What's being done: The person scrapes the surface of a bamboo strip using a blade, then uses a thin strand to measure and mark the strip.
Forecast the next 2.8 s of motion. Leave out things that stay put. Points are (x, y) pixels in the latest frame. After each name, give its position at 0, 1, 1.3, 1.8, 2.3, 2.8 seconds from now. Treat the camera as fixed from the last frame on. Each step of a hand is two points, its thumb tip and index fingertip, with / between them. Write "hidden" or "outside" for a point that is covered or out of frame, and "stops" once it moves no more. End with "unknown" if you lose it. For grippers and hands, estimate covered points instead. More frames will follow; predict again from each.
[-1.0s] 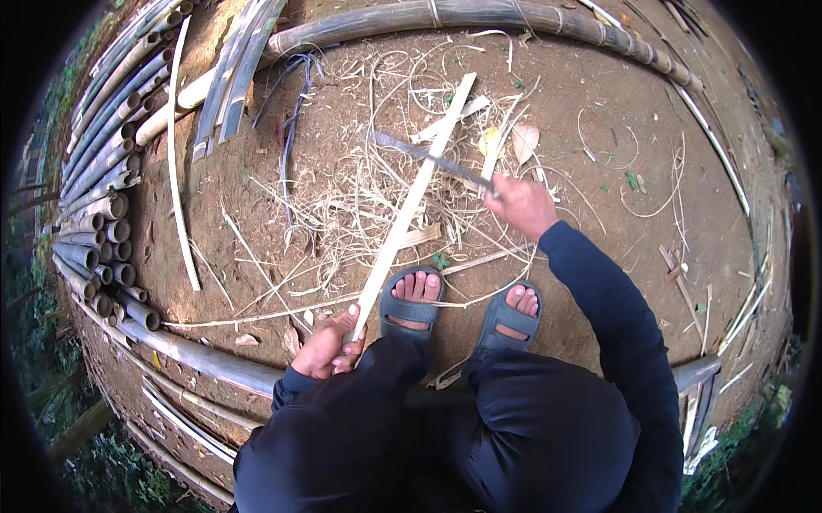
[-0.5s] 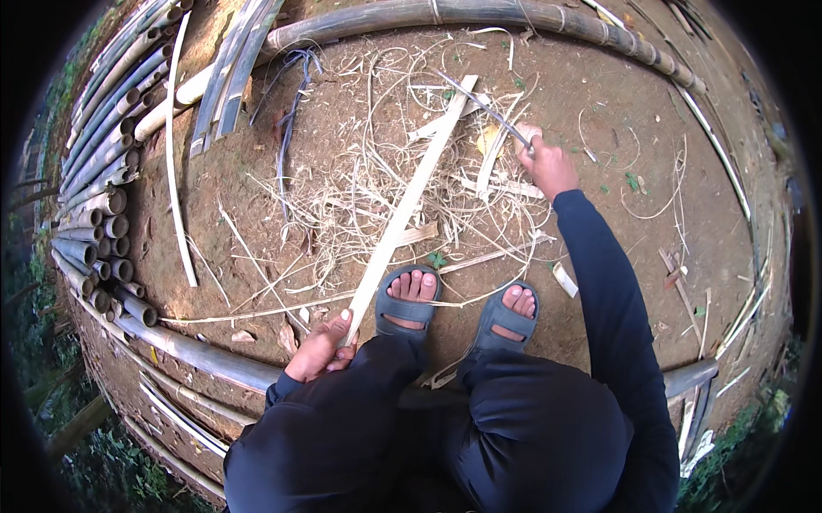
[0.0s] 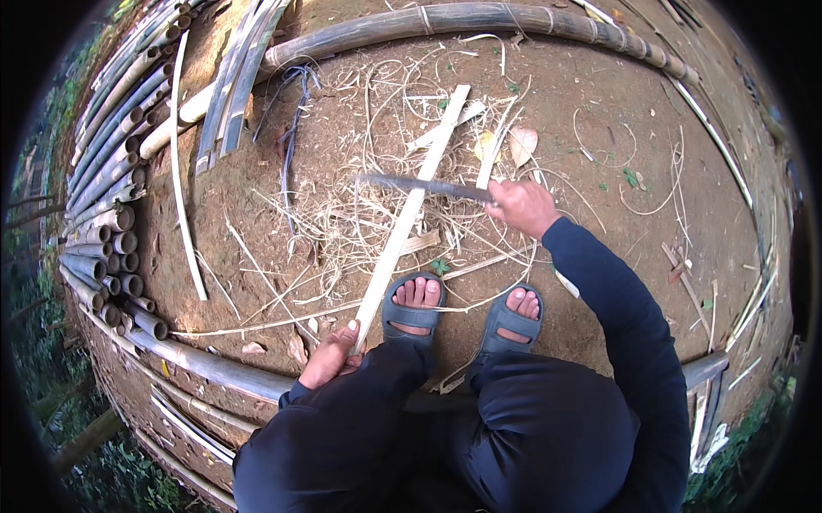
flat bamboo strip: (407, 215) (399, 193) (365, 174) (444, 180) (449, 166) (448, 160)
machete with wooden handle: (452, 190) (523, 166) (537, 180) (537, 180) (532, 179) (528, 178)
left hand: (355, 320)/(363, 342) (343, 311)/(352, 332) (363, 244)/(356, 264) (393, 218)/(424, 246) (381, 298)/(388, 318) (414, 245)/(422, 263)
right hand: (490, 195)/(502, 187) (533, 207)/(545, 211) (500, 211)/(511, 195) (449, 161)/(446, 158) (484, 115)/(474, 118) (527, 218)/(547, 198)

